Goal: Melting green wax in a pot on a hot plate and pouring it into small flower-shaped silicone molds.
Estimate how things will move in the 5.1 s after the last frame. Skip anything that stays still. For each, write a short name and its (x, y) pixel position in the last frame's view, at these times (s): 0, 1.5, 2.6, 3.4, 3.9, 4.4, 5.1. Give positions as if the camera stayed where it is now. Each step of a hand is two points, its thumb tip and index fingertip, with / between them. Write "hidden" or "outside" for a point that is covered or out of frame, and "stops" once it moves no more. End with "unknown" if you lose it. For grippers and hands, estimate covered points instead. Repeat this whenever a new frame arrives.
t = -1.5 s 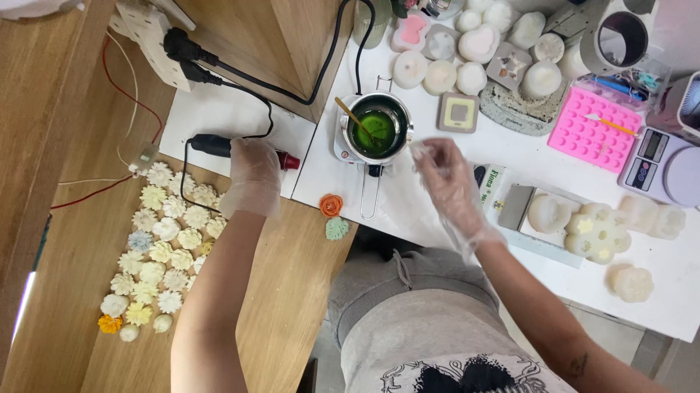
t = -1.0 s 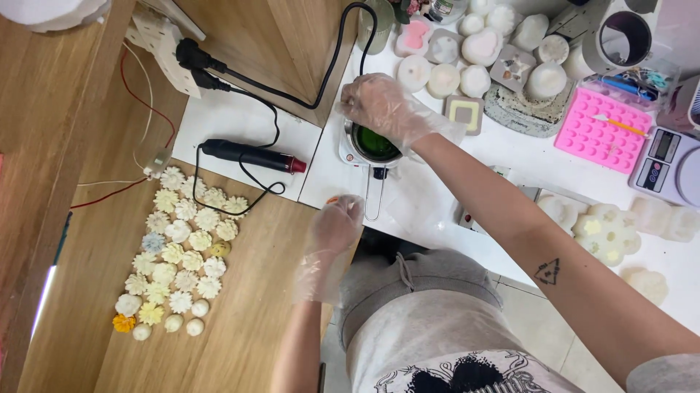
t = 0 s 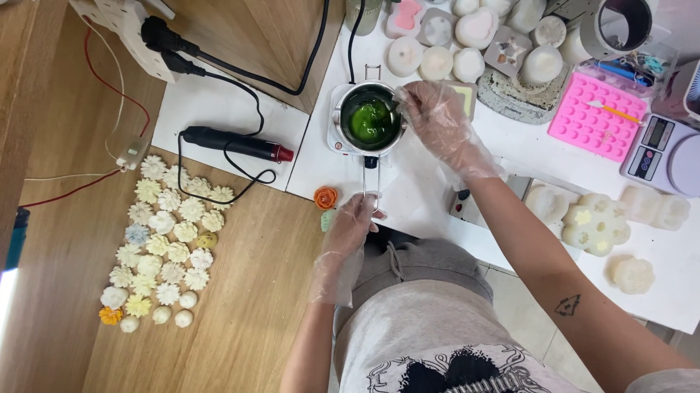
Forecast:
gold long-handled spoon: (392, 108) (393, 117) (382, 122) (402, 113) (400, 114) (408, 99) (415, 84)
left hand: (372, 197)/(376, 200) (368, 197)/(374, 195) (365, 197)/(371, 193) (367, 197)/(373, 195) (367, 197)/(372, 195) (374, 205)/(360, 194) (364, 225)/(342, 207)
right hand: (401, 94)/(403, 95) (414, 95)/(409, 104) (417, 95)/(406, 110) (443, 93)/(430, 104) (445, 90)/(429, 102) (458, 82)/(443, 91) (473, 63)/(455, 69)

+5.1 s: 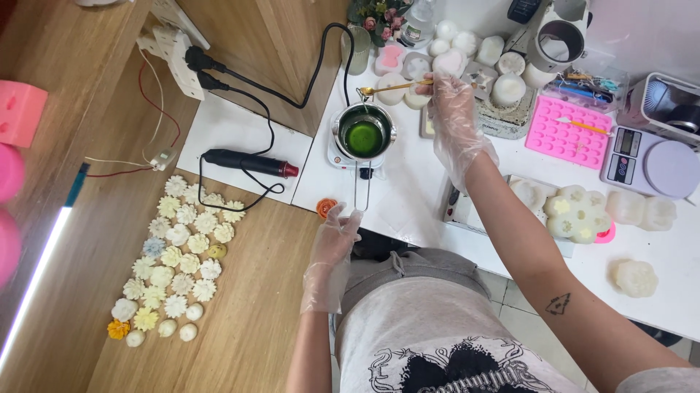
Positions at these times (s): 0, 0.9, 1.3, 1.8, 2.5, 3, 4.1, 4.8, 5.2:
gold long-handled spoon: (393, 87) (382, 133) (378, 141) (380, 140) (377, 134) (378, 130) (379, 128) (402, 95) (399, 110)
left hand: (358, 214)/(340, 205) (352, 226)/(335, 216) (352, 219)/(337, 211) (353, 221)/(338, 213) (350, 217)/(337, 212) (352, 216)/(339, 210) (353, 215)/(340, 211) (355, 219)/(345, 213) (349, 231)/(340, 226)
right hand: (438, 71)/(425, 78) (416, 114)/(404, 127) (407, 126)/(397, 134) (392, 135)/(390, 133) (394, 116)/(392, 125) (406, 108)/(398, 119) (408, 105)/(398, 119) (439, 73)/(427, 83) (434, 92)/(422, 101)

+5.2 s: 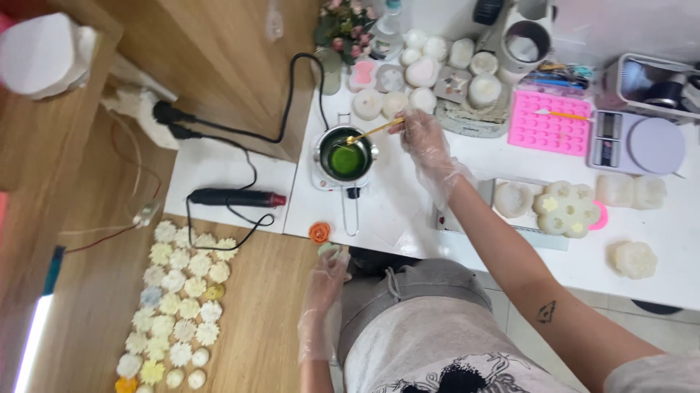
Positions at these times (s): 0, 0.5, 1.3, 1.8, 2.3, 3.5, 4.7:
gold long-handled spoon: (374, 131) (384, 129) (596, 112) (579, 122) (568, 127) (385, 124) (336, 134)
right hand: (406, 110)/(396, 118) (421, 110)/(410, 117) (647, 109)/(632, 112) (628, 118)/(613, 120) (616, 104)/(601, 113) (423, 102)/(411, 114) (327, 118)/(337, 118)

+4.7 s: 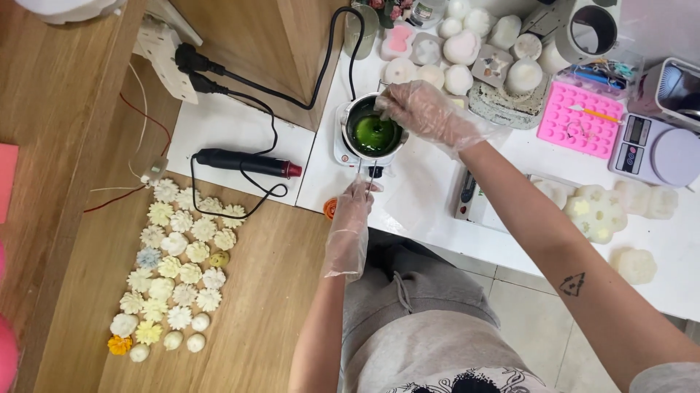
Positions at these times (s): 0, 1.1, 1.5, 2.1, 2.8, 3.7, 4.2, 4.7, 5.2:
gold long-handled spoon: (382, 118) (376, 112) (392, 109) (403, 133) stops
left hand: (357, 206)/(362, 193) (371, 198)/(366, 178) (372, 193)/(373, 187) (359, 181)/(364, 183) (362, 222)/(331, 211) unknown
right hand: (382, 102)/(391, 102) (390, 106)/(389, 105) (396, 107)/(397, 107) (457, 192)/(463, 169) outside (617, 131)/(627, 123) (606, 135)/(609, 132) (635, 117)/(635, 118) outside/(696, 59)

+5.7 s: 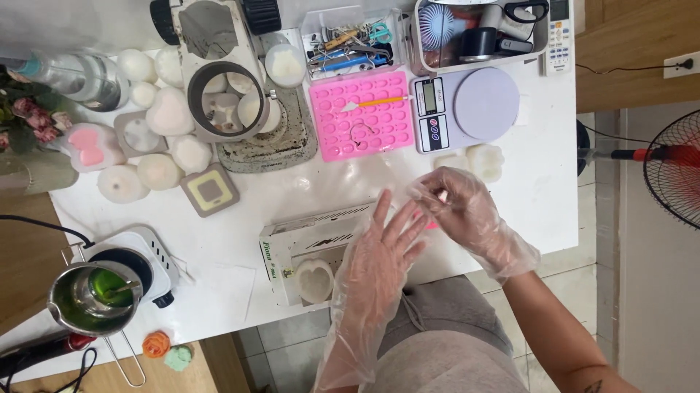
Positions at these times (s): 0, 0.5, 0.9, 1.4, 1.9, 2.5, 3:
clear plastic glove: (372, 278) (422, 317) (454, 320) (457, 335) (463, 340) (468, 337) (479, 326)
left hand: (364, 225)/(386, 192) (450, 278)/(454, 238) (463, 280)/(465, 237) (476, 315)/(472, 252) (459, 322)/(461, 255) (451, 320)/(466, 258) (446, 307)/(467, 256)
right hand: (414, 198)/(417, 191) (471, 246)/(466, 236) (525, 260)/(505, 264) (509, 281)/(520, 281) (514, 285)/(511, 288) (554, 256)/(524, 261) (578, 245)/(534, 249)

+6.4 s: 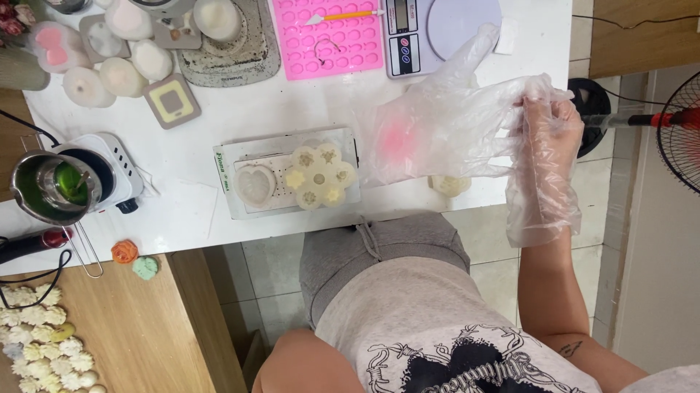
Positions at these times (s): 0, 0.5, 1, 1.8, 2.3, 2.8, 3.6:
clear plastic glove: (454, 122) (450, 120) (452, 122) (448, 114) (443, 120) (445, 117) (501, 133)
right hand: (533, 94)/(526, 104) (532, 93)/(524, 106) (531, 91)/(522, 104) (531, 85)/(524, 99) (524, 85)/(515, 99) (536, 67)/(519, 76) (603, 67)/(588, 76)

